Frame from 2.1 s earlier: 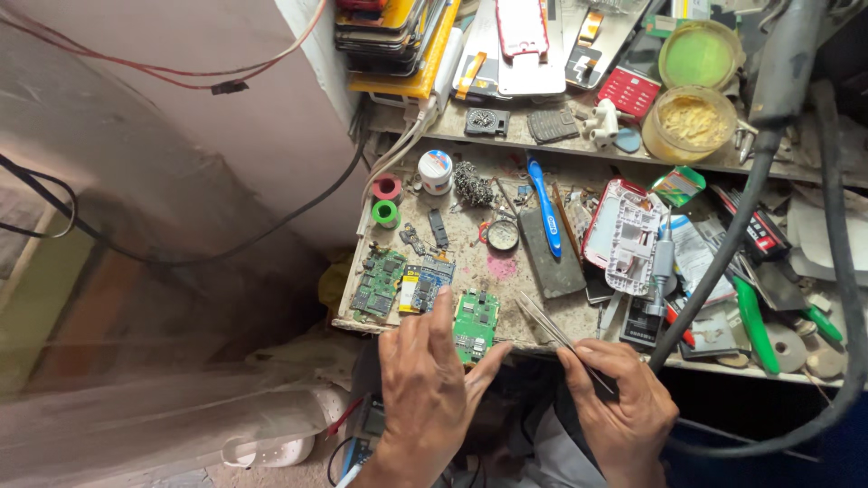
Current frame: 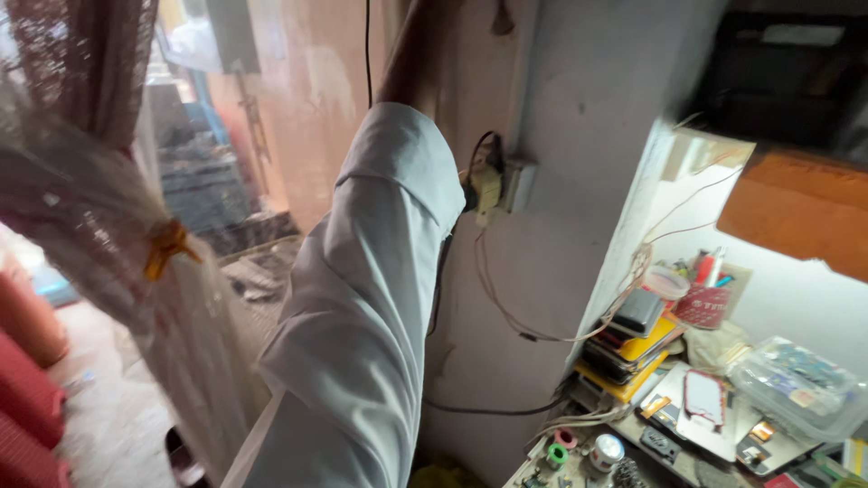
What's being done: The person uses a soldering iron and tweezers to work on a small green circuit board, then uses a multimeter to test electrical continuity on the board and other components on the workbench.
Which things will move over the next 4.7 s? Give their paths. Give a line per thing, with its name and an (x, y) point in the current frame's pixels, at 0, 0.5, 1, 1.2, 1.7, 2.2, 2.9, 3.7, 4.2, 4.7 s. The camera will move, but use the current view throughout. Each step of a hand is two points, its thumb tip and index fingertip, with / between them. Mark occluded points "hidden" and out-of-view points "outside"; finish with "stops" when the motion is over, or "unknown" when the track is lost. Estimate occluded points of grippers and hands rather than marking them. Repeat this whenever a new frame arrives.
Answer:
blue-handled soldering iron: hidden (340, 116) outside outside outside outside outside stops

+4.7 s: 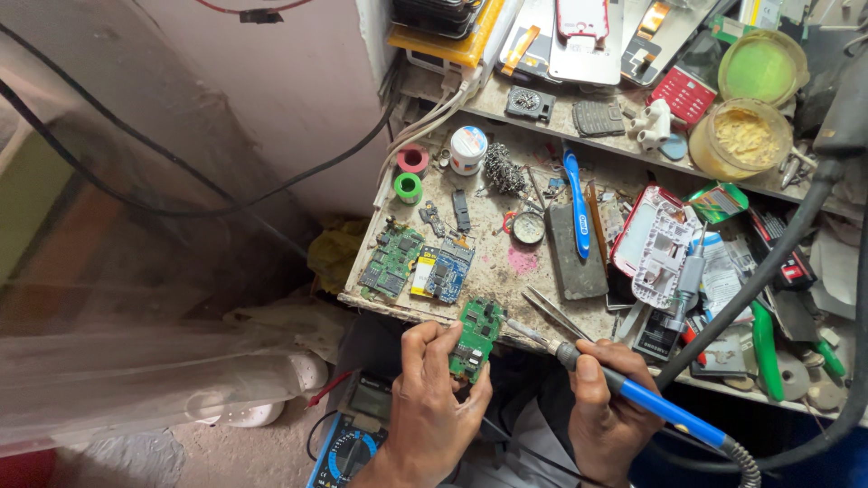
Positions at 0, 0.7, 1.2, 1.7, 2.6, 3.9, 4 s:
bright green circuit board: (475, 339) (474, 339) (482, 328) (486, 322) (511, 294) (504, 273) (504, 273)
blue-handled soldering iron: (610, 380) (617, 387) (583, 421) (595, 415) (630, 433) (591, 405) (571, 396)
left hand: (487, 369)/(457, 324) (486, 369)/(456, 322) (484, 360)/(466, 307) (480, 357)/(474, 303) (475, 293)/(532, 258) (430, 430)/(446, 407) (426, 460)/(443, 436)
right hand: (583, 358)/(586, 348) (594, 368)/(602, 355) (568, 419)/(594, 412) (576, 418)/(601, 410) (614, 433)/(643, 428) (567, 385)/(579, 376) (548, 387)/(561, 369)

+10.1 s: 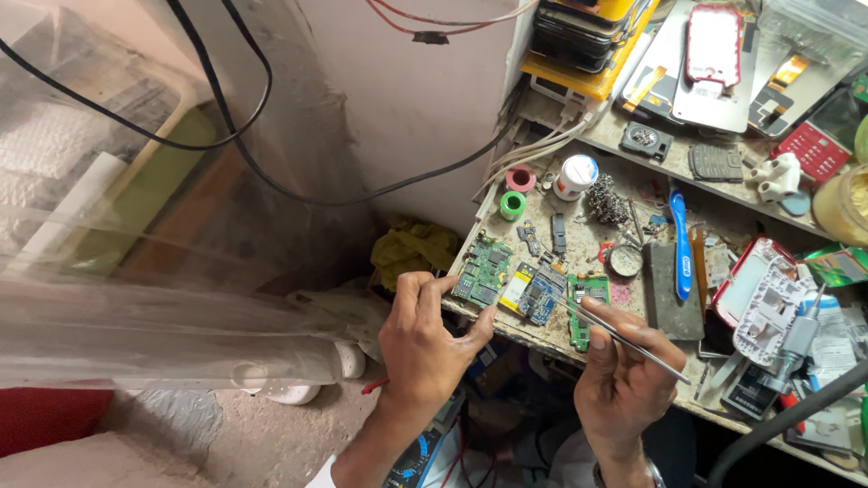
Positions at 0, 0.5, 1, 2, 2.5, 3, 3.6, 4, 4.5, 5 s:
metal tweezers: (624, 340) (617, 339) (618, 342) (614, 340) (643, 367) (649, 374) (645, 369) (646, 367) (646, 368) (649, 375)
yellow and silver phone battery: (517, 289) (517, 289) (517, 289) (517, 289) (517, 289) (517, 289) (517, 289) (514, 295) (534, 248) (533, 241)
left hand: (491, 309)/(451, 280) (491, 309)/(451, 280) (491, 309)/(450, 281) (492, 309)/(451, 282) (499, 315)/(469, 277) (520, 331)/(521, 311) (528, 335)/(522, 267) (518, 326)/(523, 263) (536, 280)/(533, 219) (524, 308)/(527, 272)
right hand: (596, 333)/(629, 328) (589, 332)/(619, 325) (589, 335)/(623, 327) (587, 334)/(619, 327) (616, 363)/(653, 357) (632, 374)/(661, 367) (628, 371)/(659, 359) stops

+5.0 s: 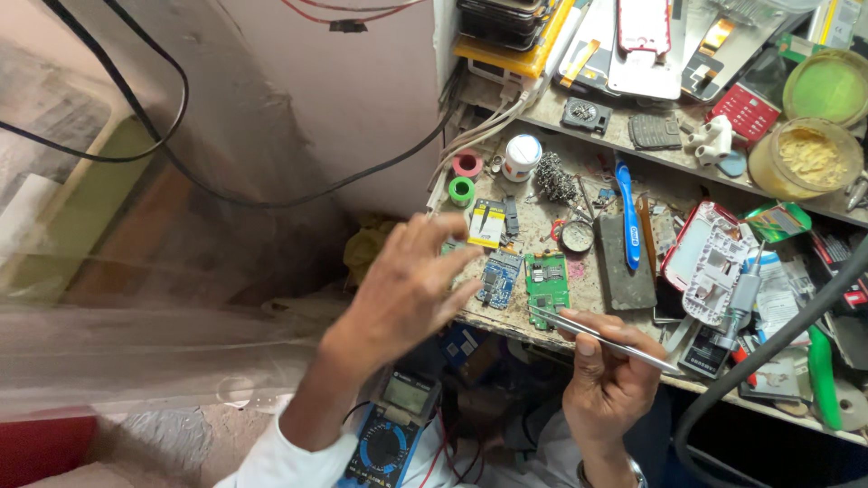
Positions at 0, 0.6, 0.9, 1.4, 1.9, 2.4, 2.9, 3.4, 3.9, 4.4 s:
metal tweezers: (606, 342) (607, 342) (604, 341) (602, 338) (604, 339) (602, 330) (600, 328) (596, 328) (557, 304) (548, 302)
left hand: (480, 288)/(478, 252) (486, 325)/(479, 290) (486, 333)/(483, 313) (487, 333)/(491, 303) stops
right hand: (582, 341)/(609, 329) (582, 341)/(609, 329) (579, 340)/(607, 327) (578, 336)/(606, 324) (577, 338)/(605, 325) (582, 330)/(606, 315) (579, 328)/(603, 315) (577, 328)/(602, 313) (537, 307)/(553, 290) (524, 300)/(533, 286)

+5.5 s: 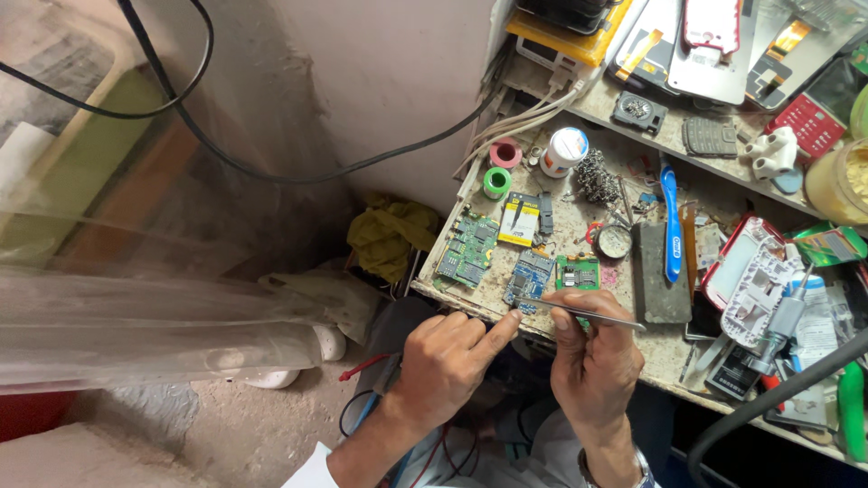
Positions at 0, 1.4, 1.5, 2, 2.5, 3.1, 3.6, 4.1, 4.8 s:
metal tweezers: (583, 313) (574, 311) (574, 311) (751, 360) (682, 257) (682, 297) stops
blue digital multimeter: (399, 465) (399, 465) (399, 465) (399, 465) (392, 441) (405, 438) (432, 408) stops
left hand: (493, 342)/(517, 312) (490, 343)/(517, 308) (491, 343)/(517, 309) (485, 363)/(494, 333) (391, 425)/(368, 391) (408, 429)/(398, 394) (426, 417)/(419, 372) stops
right hand: (557, 310)/(572, 296) (548, 306)/(562, 292) (549, 306)/(563, 293) (713, 343)/(720, 331) (667, 290)/(689, 286) (468, 438)/(478, 401) (439, 427)/(440, 391) (442, 422)/(445, 388) (443, 420)/(444, 389)

